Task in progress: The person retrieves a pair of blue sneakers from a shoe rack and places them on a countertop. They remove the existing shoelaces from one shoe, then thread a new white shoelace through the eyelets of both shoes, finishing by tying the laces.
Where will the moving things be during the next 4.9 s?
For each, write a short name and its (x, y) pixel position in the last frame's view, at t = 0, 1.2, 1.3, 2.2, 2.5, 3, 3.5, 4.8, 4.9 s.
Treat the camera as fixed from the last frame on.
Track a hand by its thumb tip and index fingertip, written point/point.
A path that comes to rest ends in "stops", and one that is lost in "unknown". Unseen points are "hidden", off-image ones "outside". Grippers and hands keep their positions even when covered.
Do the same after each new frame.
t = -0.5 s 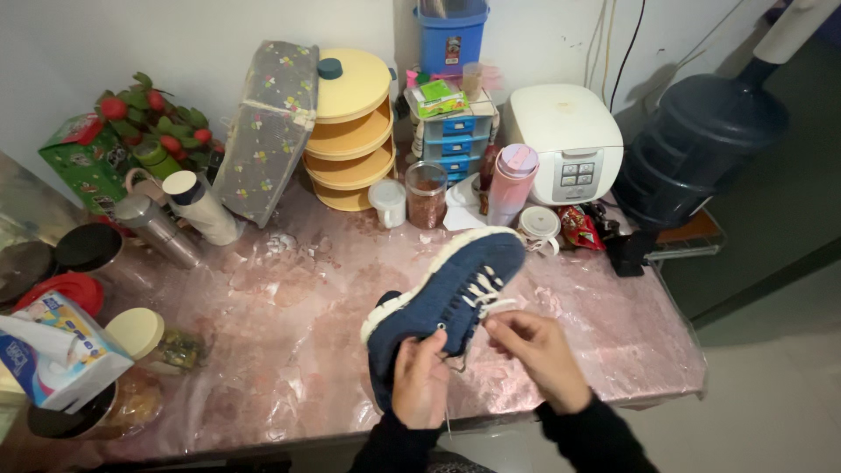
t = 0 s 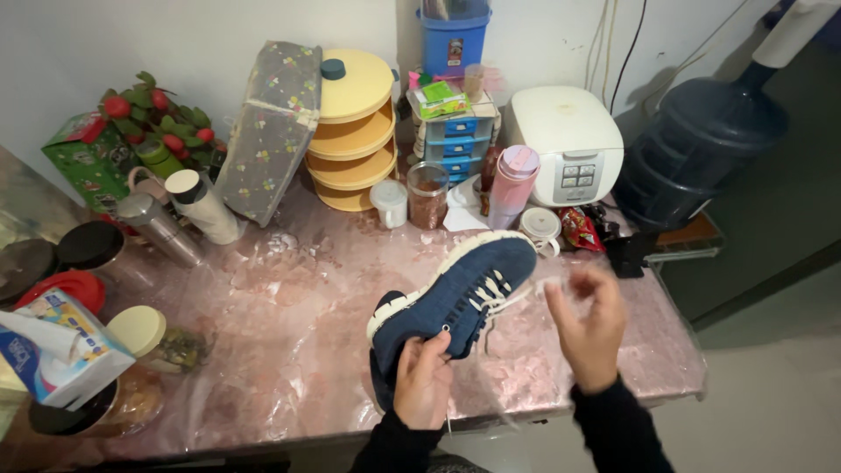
blue sneaker with white sole: (452, 298) (442, 297) (449, 298) (455, 308) (444, 292) (448, 303) (442, 294) (477, 295) (479, 294)
white shoelace: (493, 305) (477, 305) (483, 306) (489, 336) (478, 321) (485, 324) (488, 331) (479, 311) (484, 311)
left hand: (441, 333)/(442, 325) (426, 335)/(440, 312) (433, 336)/(447, 314) (463, 353)/(460, 336) (450, 334)/(448, 323) (458, 347)/(454, 338) (449, 330)/(442, 304) (439, 328)/(456, 304) (445, 330)/(459, 306)
right hand: (558, 290)/(570, 284) (522, 328)/(518, 317) (500, 329)/(502, 318) (498, 335)/(500, 333) (521, 322)/(512, 323) (487, 330)/(493, 324) (508, 347)/(491, 327) (496, 330)/(499, 318) (496, 324)/(498, 315)

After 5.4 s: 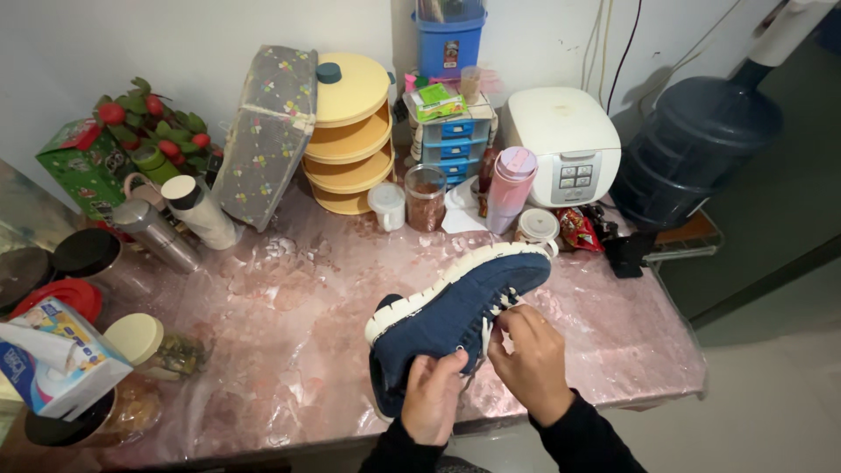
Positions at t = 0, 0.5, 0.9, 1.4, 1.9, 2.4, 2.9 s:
blue sneaker with white sole: (455, 309) (468, 294) (464, 292) (471, 297) (426, 281) (450, 295) (463, 320)
white shoelace: (490, 326) (481, 310) (482, 312) (484, 323) (446, 308) (457, 309) (491, 342)
left hand: (456, 349)/(457, 336) (438, 337)/(459, 313) (428, 331)/(450, 307) (429, 332)/(448, 308) (388, 321)/(410, 296) (415, 335)/(430, 303) (451, 362)/(457, 342)
right hand: (498, 328)/(502, 323) (501, 336)/(510, 322) (519, 346)/(518, 344) (521, 352)/(509, 351) (587, 431)/(604, 447) (514, 364)/(506, 345) (511, 330)/(514, 328)

